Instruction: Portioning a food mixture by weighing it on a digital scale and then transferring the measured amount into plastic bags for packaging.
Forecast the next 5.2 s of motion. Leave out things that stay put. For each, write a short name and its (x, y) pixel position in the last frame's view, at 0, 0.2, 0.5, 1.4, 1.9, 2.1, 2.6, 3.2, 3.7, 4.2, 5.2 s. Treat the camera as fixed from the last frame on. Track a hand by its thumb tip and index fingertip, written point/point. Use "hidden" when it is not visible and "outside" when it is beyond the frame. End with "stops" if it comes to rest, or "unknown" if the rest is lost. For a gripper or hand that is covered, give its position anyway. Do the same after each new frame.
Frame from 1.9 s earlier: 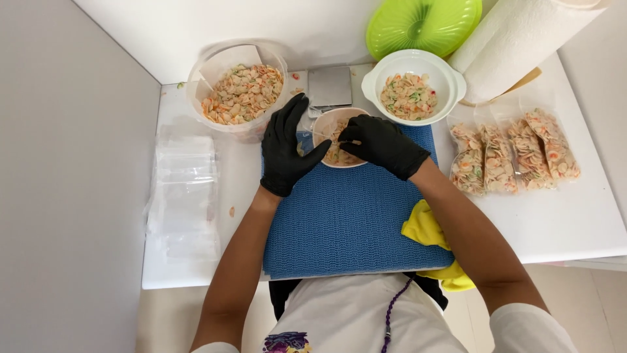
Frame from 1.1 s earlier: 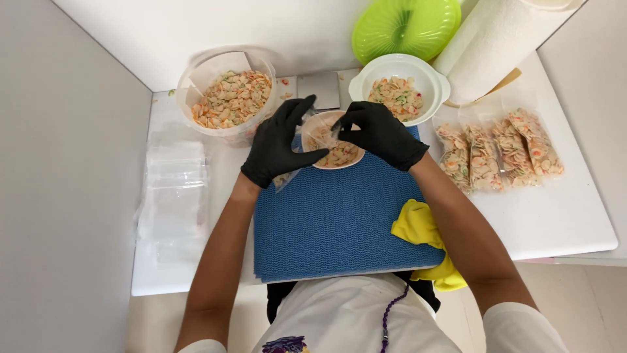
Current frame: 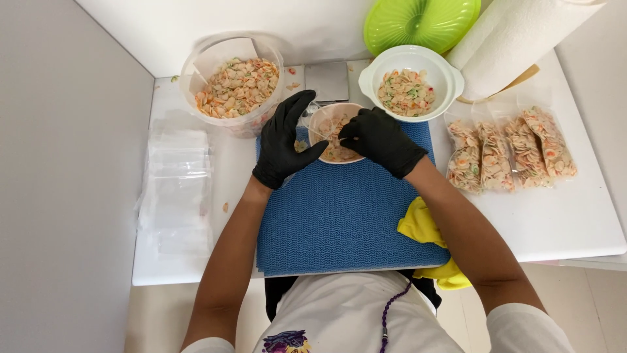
right hand: (342, 143)/(345, 137) (342, 133)/(346, 129) (345, 108)/(344, 104) (342, 139)/(350, 134) (344, 119)/(347, 115) (345, 106)/(349, 99) (351, 107)/(351, 104) (340, 144)/(342, 141) (351, 109)/(352, 101) (344, 107)/(342, 96) (332, 147)/(335, 129)

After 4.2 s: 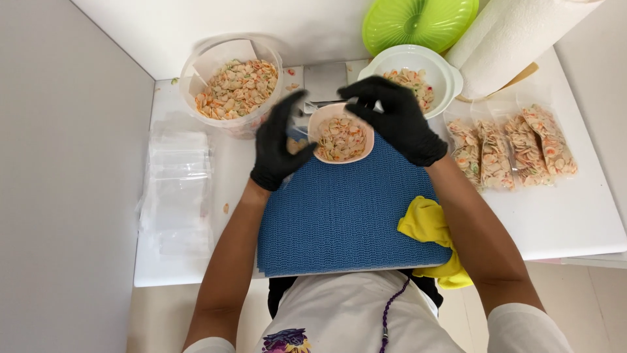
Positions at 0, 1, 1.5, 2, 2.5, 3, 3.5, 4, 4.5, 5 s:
right hand: (343, 107)/(341, 96) (332, 148)/(335, 129) (342, 149)/(336, 140) (344, 142)/(344, 139) (341, 124)/(344, 124) (343, 102)/(346, 88) (341, 97)/(334, 87) (324, 148)/(330, 135) (338, 149)/(338, 140) (344, 143)/(338, 134)

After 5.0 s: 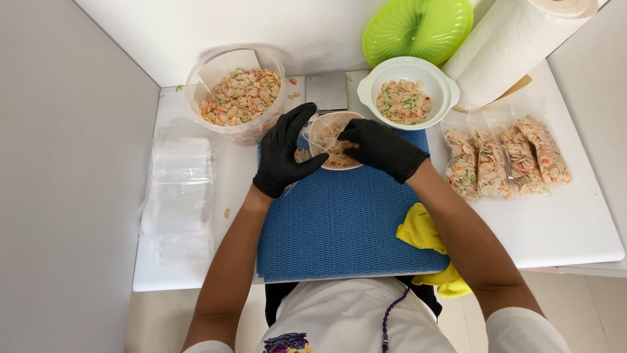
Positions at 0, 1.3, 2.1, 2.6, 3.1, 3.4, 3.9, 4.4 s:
small clear plastic bag: (310, 145) (313, 146) (294, 143) (309, 147) (309, 146) (294, 141) (299, 143) (315, 146)
left hand: (329, 151)/(312, 109) (332, 151)/(316, 109) (313, 142)/(290, 101) (333, 157)/(306, 106) (331, 154)/(310, 108) (308, 142)/(285, 100) (322, 145)/(297, 101) (335, 155)/(318, 110)
right hand: (344, 150)/(338, 142) (339, 119)/(336, 112) (331, 155)/(335, 148) (347, 114)/(349, 106) (335, 122)/(334, 113) (342, 151)/(342, 138) (343, 138)/(344, 136) (345, 116)/(344, 110)

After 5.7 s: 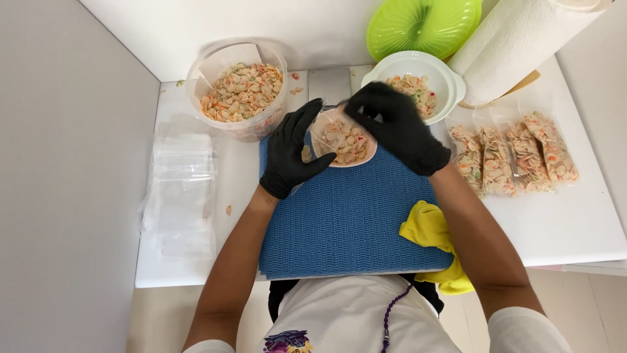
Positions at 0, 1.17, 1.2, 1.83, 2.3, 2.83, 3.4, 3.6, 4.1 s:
right hand: (343, 114)/(343, 111) (340, 149)/(347, 140) (340, 150)/(346, 141) (347, 155)/(352, 141) (345, 146)/(346, 138) (339, 138)/(350, 138) (342, 148)/(350, 142) (343, 152)/(351, 141) (344, 142)/(349, 138)

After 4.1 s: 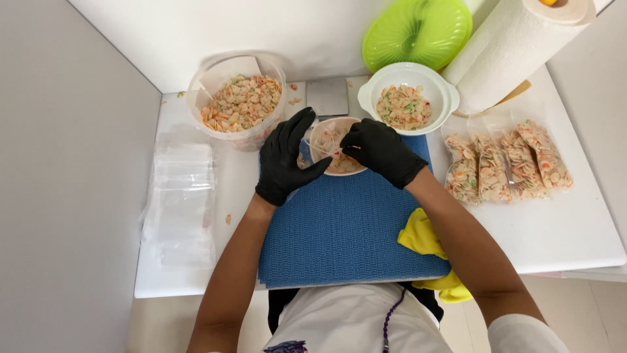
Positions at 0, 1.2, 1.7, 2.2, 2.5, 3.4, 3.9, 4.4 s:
small clear plastic bag: (311, 149) (312, 151) (314, 151) (283, 149) (298, 148) (321, 152) (316, 150) (314, 153)
left hand: (333, 155)/(313, 115) (329, 160)/(315, 116) (331, 157)/(315, 114) (285, 147)/(270, 95) (319, 158)/(297, 108) (339, 162)/(324, 114) (337, 159)/(318, 112) (333, 159)/(315, 114)
right hand: (342, 151)/(347, 147) (335, 159)/(342, 149) (346, 122)/(349, 112) (347, 135)/(344, 125) (330, 163)/(329, 148) (338, 149)/(341, 146) (351, 111)/(355, 103) (343, 125)/(341, 117)

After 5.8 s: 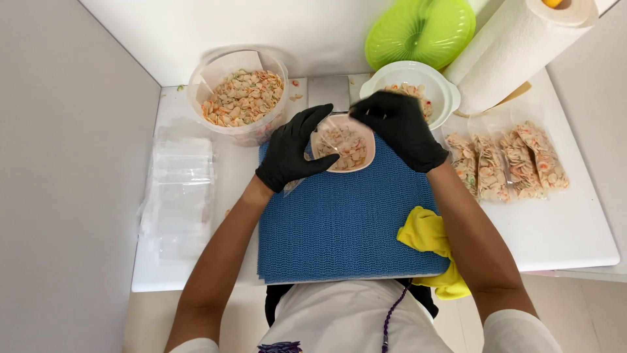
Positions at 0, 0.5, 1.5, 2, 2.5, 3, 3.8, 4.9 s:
small clear plastic bag: (319, 145) (312, 146) (309, 147) (305, 143) (305, 145) (310, 144) (307, 142) (303, 143)
left hand: (339, 154)/(327, 107) (332, 152)/(318, 108) (331, 152)/(315, 109) (325, 149)/(310, 108) (326, 149)/(311, 109) (331, 151)/(314, 108) (330, 147)/(313, 105) (325, 143)/(308, 105)
right hand: (352, 119)/(352, 113) (336, 151)/(343, 134) (347, 109)/(348, 98) (340, 150)/(344, 145) (333, 152)/(339, 150) (348, 107)/(350, 99) (345, 147)/(352, 142) (342, 138)/(340, 129)

